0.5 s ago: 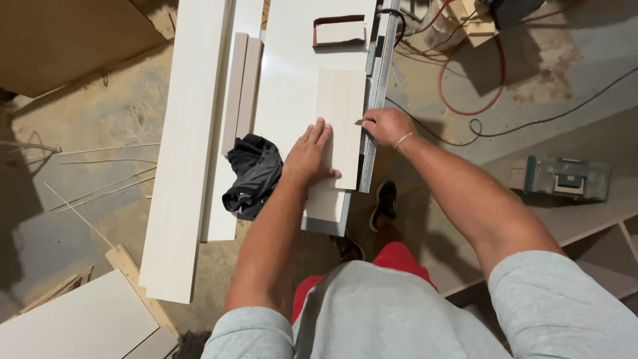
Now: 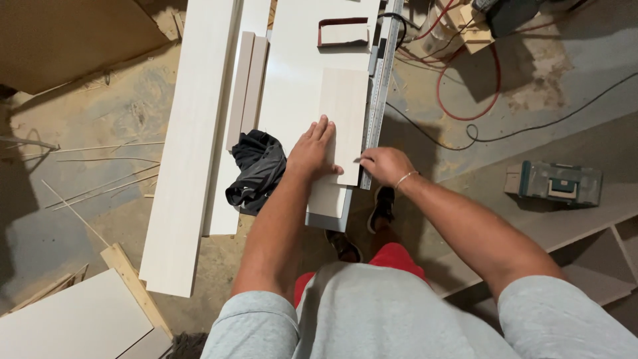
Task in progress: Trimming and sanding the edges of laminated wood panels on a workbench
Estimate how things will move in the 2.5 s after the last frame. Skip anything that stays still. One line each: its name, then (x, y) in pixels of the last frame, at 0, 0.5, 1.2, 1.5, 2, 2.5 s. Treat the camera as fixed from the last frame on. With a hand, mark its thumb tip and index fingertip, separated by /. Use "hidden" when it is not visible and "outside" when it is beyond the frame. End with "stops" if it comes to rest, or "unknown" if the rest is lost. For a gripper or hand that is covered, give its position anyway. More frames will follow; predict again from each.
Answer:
small light wood laminated panel: (341, 126) (342, 127) (342, 127) (344, 126) (345, 109) (325, 97)
utility knife: (360, 161) (358, 176) (359, 181) (367, 201) (397, 204) (387, 164)
left hand: (343, 174)/(332, 124) (345, 173)/(333, 124) (346, 174)/(333, 125) (359, 165)/(336, 124) (365, 157)/(337, 115) (330, 143)/(315, 121)
right hand: (361, 161)/(359, 159) (360, 177)/(360, 176) (360, 182)/(359, 180) (367, 202)/(366, 202) (397, 204)/(394, 207) (389, 164)/(385, 165)

